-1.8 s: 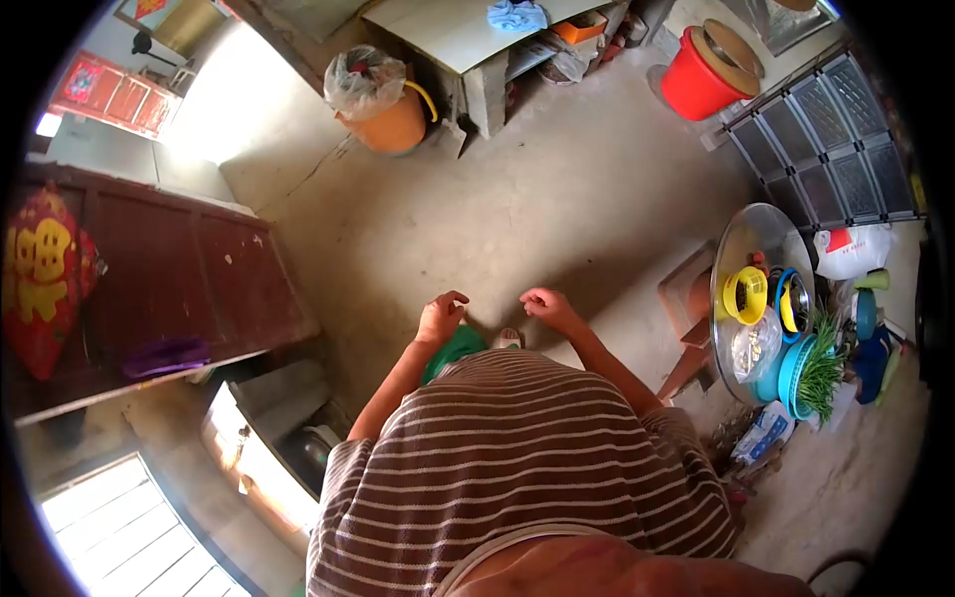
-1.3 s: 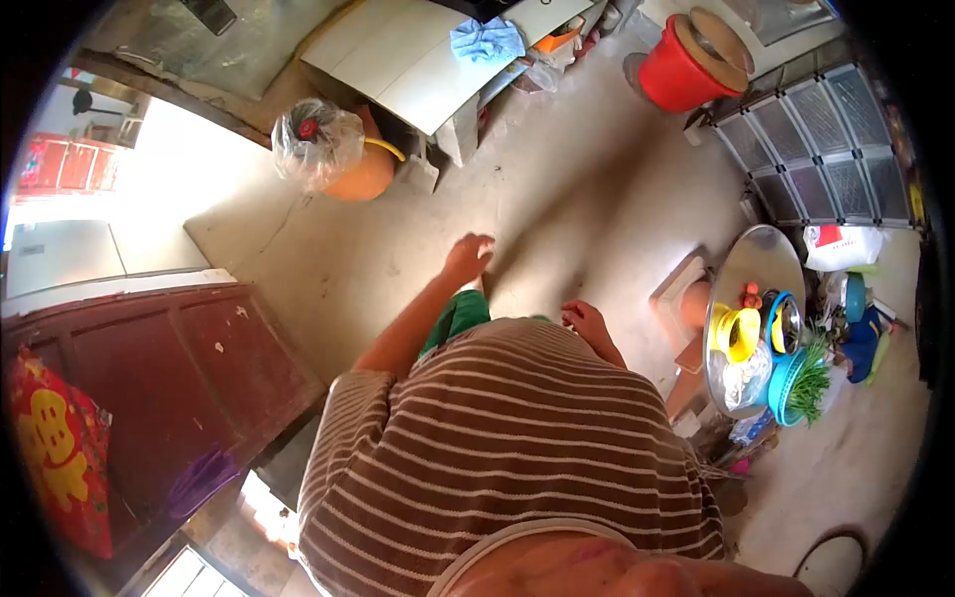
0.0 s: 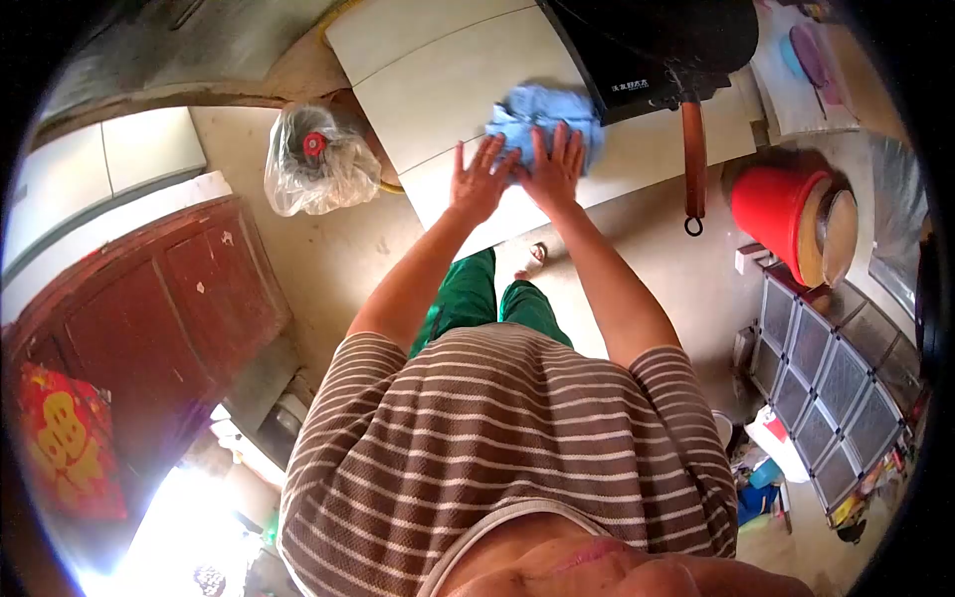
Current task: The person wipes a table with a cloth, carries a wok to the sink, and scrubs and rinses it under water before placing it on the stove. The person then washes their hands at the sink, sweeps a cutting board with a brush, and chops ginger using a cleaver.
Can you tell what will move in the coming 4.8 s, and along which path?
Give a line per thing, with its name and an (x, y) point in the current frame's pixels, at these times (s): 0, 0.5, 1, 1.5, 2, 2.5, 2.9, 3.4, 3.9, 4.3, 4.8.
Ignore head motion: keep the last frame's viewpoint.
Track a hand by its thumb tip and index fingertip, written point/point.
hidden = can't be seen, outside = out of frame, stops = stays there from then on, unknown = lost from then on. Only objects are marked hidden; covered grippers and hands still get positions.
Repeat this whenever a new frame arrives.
light blue cloth: (546, 125) (477, 144) (636, 247) (698, 397) (708, 444) hidden hidden hidden hidden hidden hidden
black wok with wooden handle: (664, 27) (664, 27) (664, 27) (664, 27) (664, 27) (664, 27) outside outside (590, 24) (450, 247) (389, 456)
left hand: (509, 181)/(518, 149) (463, 212)/(466, 187) (631, 271)/(641, 257) (680, 380)/(688, 371) (692, 363)/(697, 354) (659, 156)/(678, 152) (675, 154)/(669, 155) (669, 125)/(642, 106) (574, 213)/(559, 216) (494, 409)/(488, 415) (460, 515)/(459, 516)
right hand: (513, 163)/(537, 127) (482, 198)/(476, 164) (640, 269)/(653, 252) (700, 415)/(702, 410) (691, 400)/(689, 392) (722, 286)/(716, 280) (785, 117)/(777, 105) unknown

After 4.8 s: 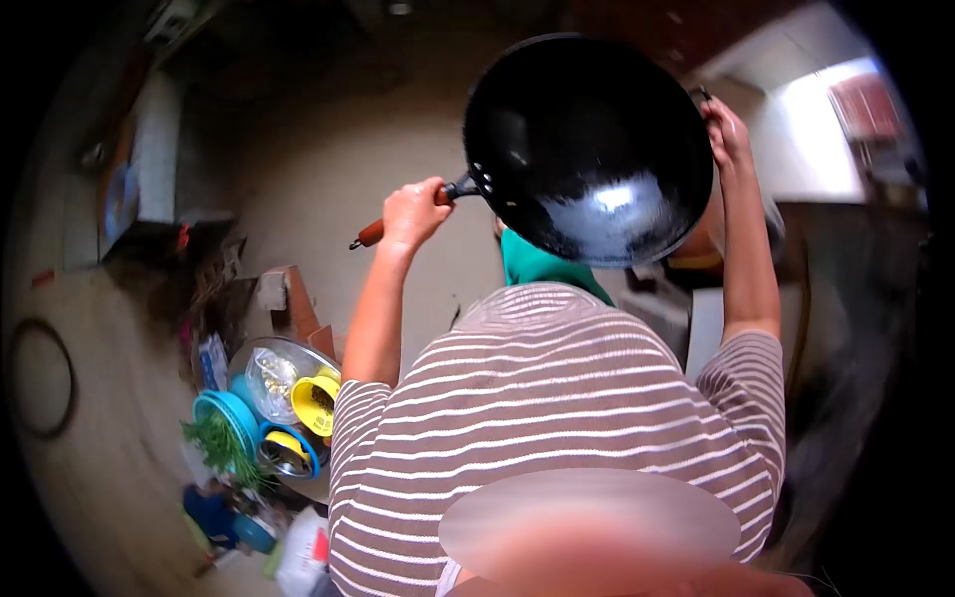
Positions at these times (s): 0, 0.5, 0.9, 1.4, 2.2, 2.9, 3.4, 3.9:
black wok with wooden handle: (588, 149) (355, 23) (268, 8) outside outside stops
left hand: (447, 201)/(438, 196) (247, 102)/(244, 102) (197, 71)/(194, 73) (183, 20)/(180, 23) outside stops
right hand: (711, 102)/(705, 99) outside outside outside outside outside outside outside

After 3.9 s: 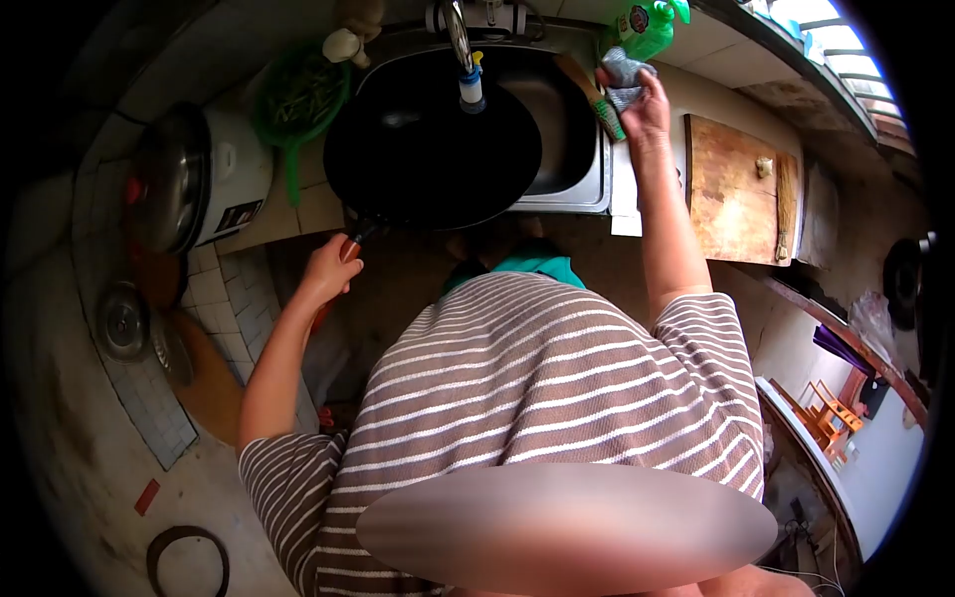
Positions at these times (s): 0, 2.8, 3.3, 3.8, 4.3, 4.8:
black wok with wooden handle: (433, 146) hidden hidden hidden (553, 196) (493, 178)

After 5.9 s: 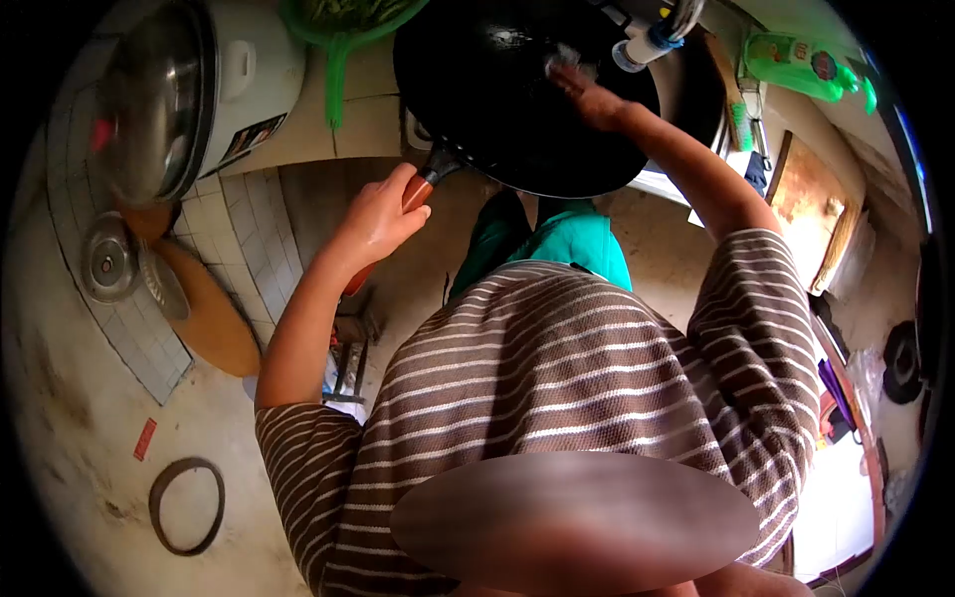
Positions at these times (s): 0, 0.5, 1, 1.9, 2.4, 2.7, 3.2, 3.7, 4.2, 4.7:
small gray scrubbing rag: (566, 63) (563, 70) (521, 101) (439, 42) (428, 43) (584, 35) (611, 94) (537, 89) (456, 44) hidden
right hand: (562, 109)/(543, 83) (550, 114)/(543, 75) (521, 141)/(509, 101) (458, 85)/(442, 45) (426, 89)/(416, 44) (583, 75)/(572, 48) (597, 150)/(589, 116) (535, 125)/(530, 95) (456, 86)/(445, 52) (470, 38)/(473, 2)

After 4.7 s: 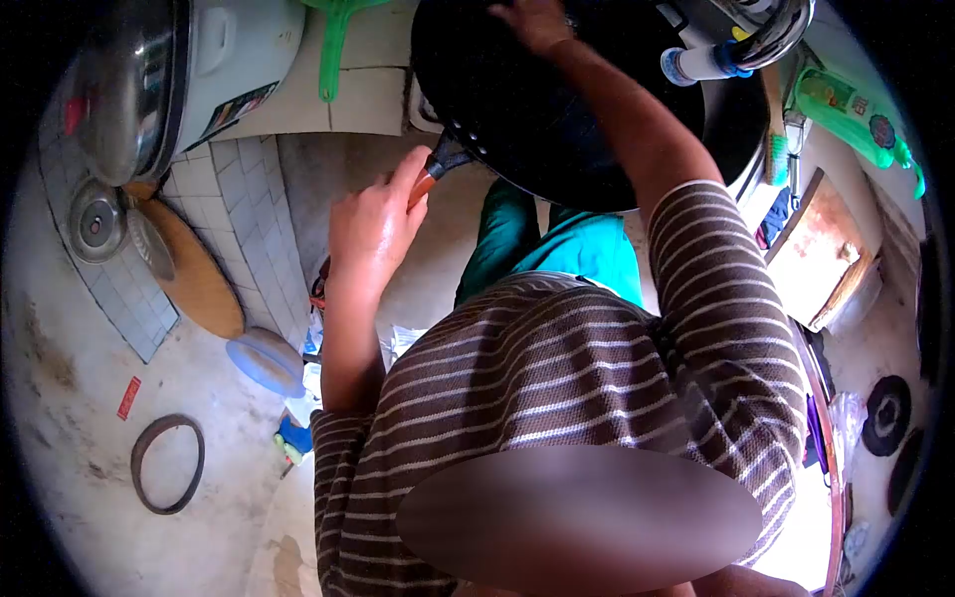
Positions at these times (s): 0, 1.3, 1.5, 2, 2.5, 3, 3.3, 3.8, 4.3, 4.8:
black wok with wooden handle: (558, 93) (547, 110) (554, 106) (553, 104) (548, 97) (544, 87) (546, 82) (552, 75) (545, 81) (543, 81)
small gray scrubbing rag: hidden (674, 129) (524, 164) (486, 129) (550, 121) (561, 132) (534, 118) (493, 76) (587, 88) (515, 120)
right hand: (498, 13)/outside (663, 161)/(655, 134) (553, 221)/(534, 176) (508, 186)/(489, 140) (563, 143)/(551, 133) (549, 65)/(553, 89) (560, 143)/(544, 112) (491, 119)/(496, 72) (574, 137)/(573, 93) (537, 157)/(531, 116)

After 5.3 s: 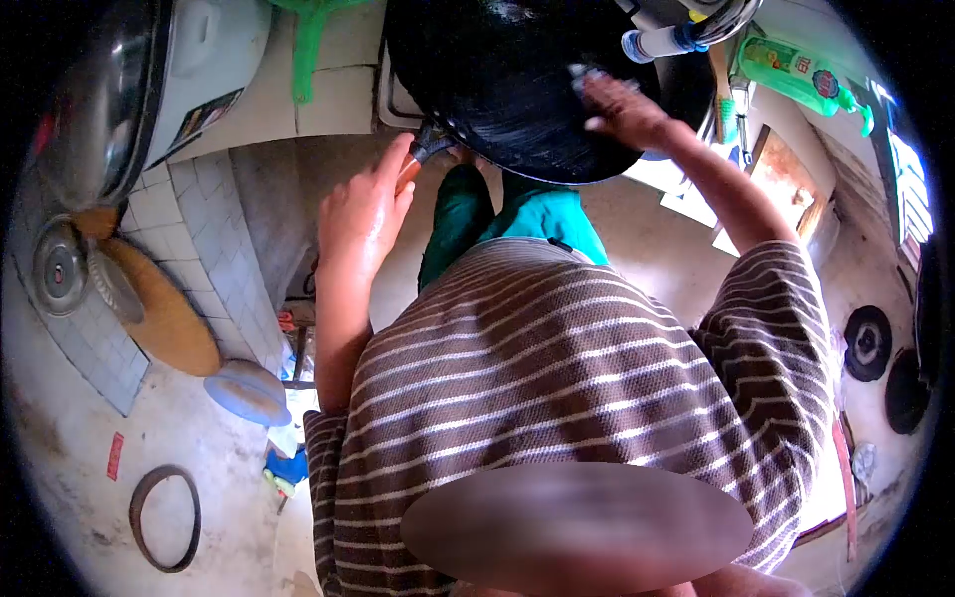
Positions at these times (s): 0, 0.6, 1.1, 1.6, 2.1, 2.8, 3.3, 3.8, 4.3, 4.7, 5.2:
black wok with wooden handle: (522, 78) (521, 91) (521, 89) (517, 80) (519, 79) (516, 85) (520, 83) (515, 89) (513, 88) (514, 86) (517, 97)
small gray scrubbing rag: (586, 79) (533, 153) (506, 144) hidden hidden hidden (485, 133) (459, 87) (435, 49) (530, 57) (609, 53)
left hand: (408, 185)/(404, 136) (410, 185)/(412, 134) (400, 183)/(396, 156) (400, 190)/(400, 143) (400, 190)/(400, 143) (400, 191)/(400, 143) (400, 191)/(398, 147) stops
right hand: (580, 130)/(573, 91) (562, 191)/(548, 144) (538, 176)/(525, 136) outside outside outside (513, 176)/(488, 134) (425, 27)/outside (438, 91)/(427, 46) (501, 79)/(500, 40) (604, 85)/(597, 52)

